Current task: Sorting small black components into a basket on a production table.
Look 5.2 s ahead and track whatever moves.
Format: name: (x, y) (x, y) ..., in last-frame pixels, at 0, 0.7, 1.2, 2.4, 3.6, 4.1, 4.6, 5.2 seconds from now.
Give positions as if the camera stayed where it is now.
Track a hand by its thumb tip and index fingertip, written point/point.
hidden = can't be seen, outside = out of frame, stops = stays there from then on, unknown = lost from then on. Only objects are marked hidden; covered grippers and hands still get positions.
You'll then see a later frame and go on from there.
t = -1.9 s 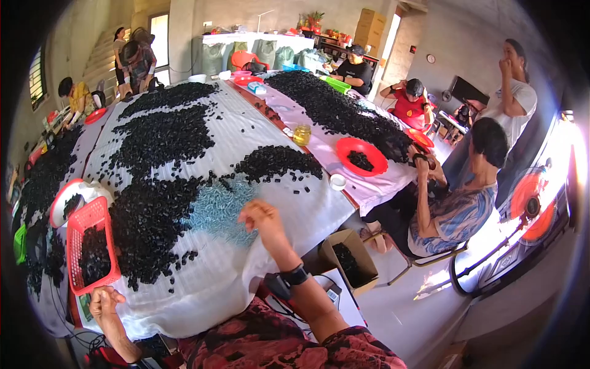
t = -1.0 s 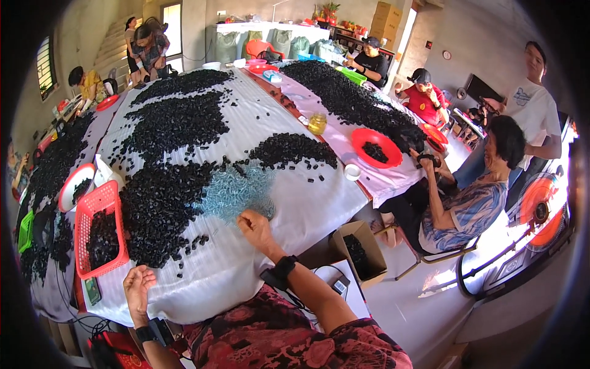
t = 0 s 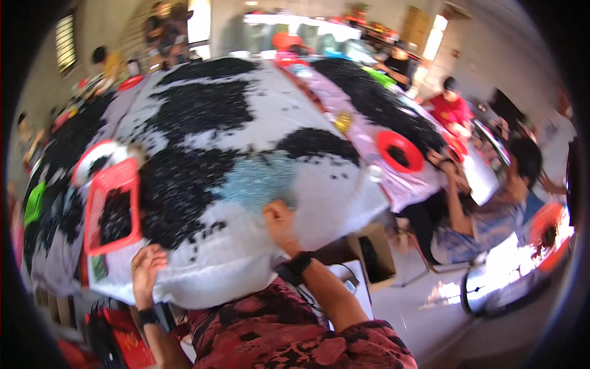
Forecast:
left hand: (150, 251)/(157, 247) (134, 242)/(120, 228) (129, 242)/(118, 229) (161, 248)/(167, 255) (162, 248)/(169, 256) (167, 248)/(172, 256) (161, 248)/(166, 249) unknown
right hand: (267, 210)/(269, 212) (276, 208)/(278, 212) (273, 209)/(275, 212) (268, 210)/(270, 212) (268, 210)/(271, 214) (272, 211)/(275, 214) (288, 199)/(288, 200) (304, 177)/(304, 175)

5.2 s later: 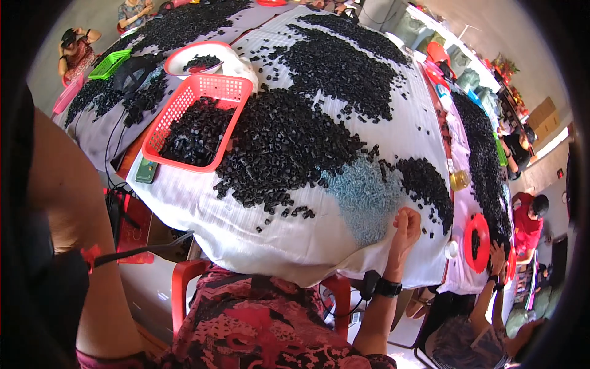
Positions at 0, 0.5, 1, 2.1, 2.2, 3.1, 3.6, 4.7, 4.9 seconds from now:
right hand: (404, 215)/(404, 212) (409, 210)/(413, 202) (463, 186)/(455, 189) (298, 209)/(316, 176) (291, 217)/(309, 182) (245, 197)/(239, 183) (276, 177)/(272, 160) (300, 206)/(309, 184) (306, 221)/(309, 208)

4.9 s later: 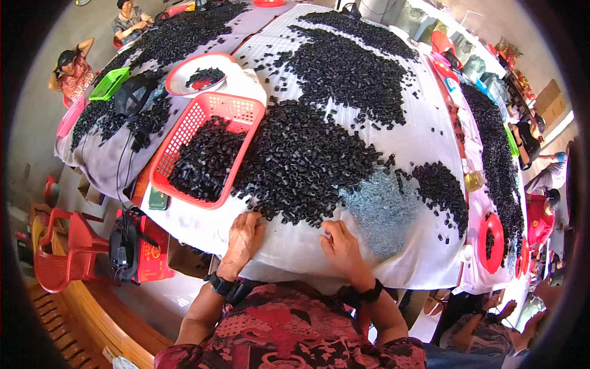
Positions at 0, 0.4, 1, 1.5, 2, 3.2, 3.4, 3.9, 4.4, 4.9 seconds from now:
right hand: (324, 237)/(327, 225) (361, 217)/(366, 207) (386, 199)/(394, 190) (399, 179)/(406, 177) (386, 168)/(394, 164) (397, 184)/(399, 183) (418, 195)/(421, 191) (394, 194)/(402, 189) (433, 260)/(432, 273) (428, 278)/(419, 288)

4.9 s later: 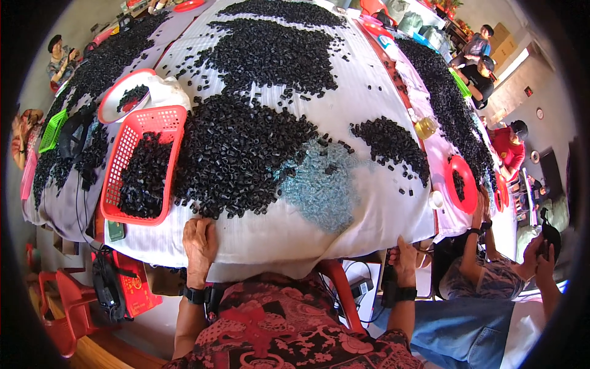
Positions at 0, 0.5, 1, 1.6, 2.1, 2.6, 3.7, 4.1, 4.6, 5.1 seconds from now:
left hand: (210, 227)/(209, 222) (211, 227)/(210, 223) (211, 226)/(210, 221) (212, 226)/(210, 223) (212, 226)/(210, 222) (214, 225)/(212, 221) (223, 249)/(220, 235) (178, 253)/(178, 252) (211, 225)/(204, 222) (154, 214)/(157, 217)
right hand: (402, 235)/(396, 247) (421, 232)/(418, 239) (358, 257)/(369, 251) (366, 246)/(365, 244) (367, 249)/(370, 249) (334, 237)/(337, 233) (304, 232)/(303, 232) (301, 234)/(301, 233) (296, 241)/(295, 239) (290, 242)/(290, 241)

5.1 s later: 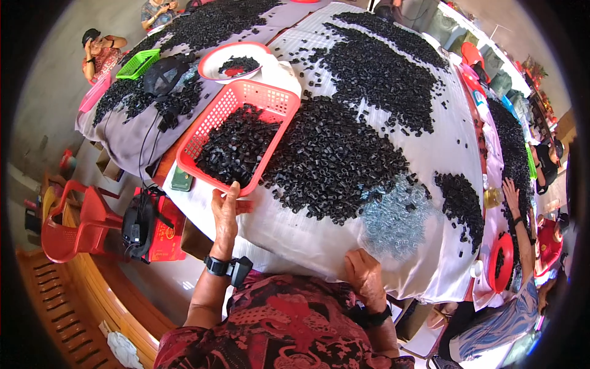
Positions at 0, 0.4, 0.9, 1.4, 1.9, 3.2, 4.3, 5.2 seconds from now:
left hand: (234, 183)/(233, 186) (233, 189)/(237, 191) (215, 170)/(223, 175) (225, 172)/(221, 159) (228, 171)/(218, 154) (303, 207)/(303, 203) (305, 231)/(303, 228) (325, 207)/(333, 186)
right hand: (349, 258)/(350, 258) (350, 259)/(350, 258) (354, 253)/(351, 252) (353, 250)/(352, 252) (354, 251)/(353, 252) (356, 250)/(358, 243) (340, 258)/(342, 250) (318, 256)/(320, 255)

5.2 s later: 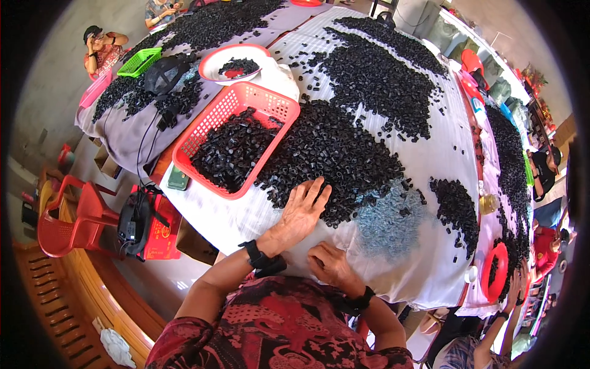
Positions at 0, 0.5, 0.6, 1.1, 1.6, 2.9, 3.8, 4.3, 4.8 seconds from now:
left hand: (320, 210)/(328, 189) (303, 204)/(305, 199) (303, 203)/(303, 199) (290, 223)/(291, 212) (305, 236)/(312, 226) (307, 230)/(306, 219) (295, 220)/(297, 214) (310, 217)/(314, 212) (324, 221)/(325, 213)
right hand: (311, 258)/(313, 257) (310, 257)/(312, 256) (310, 257)/(312, 256) (311, 256)/(312, 255) (311, 256)/(313, 255) (318, 253)/(318, 248) stops

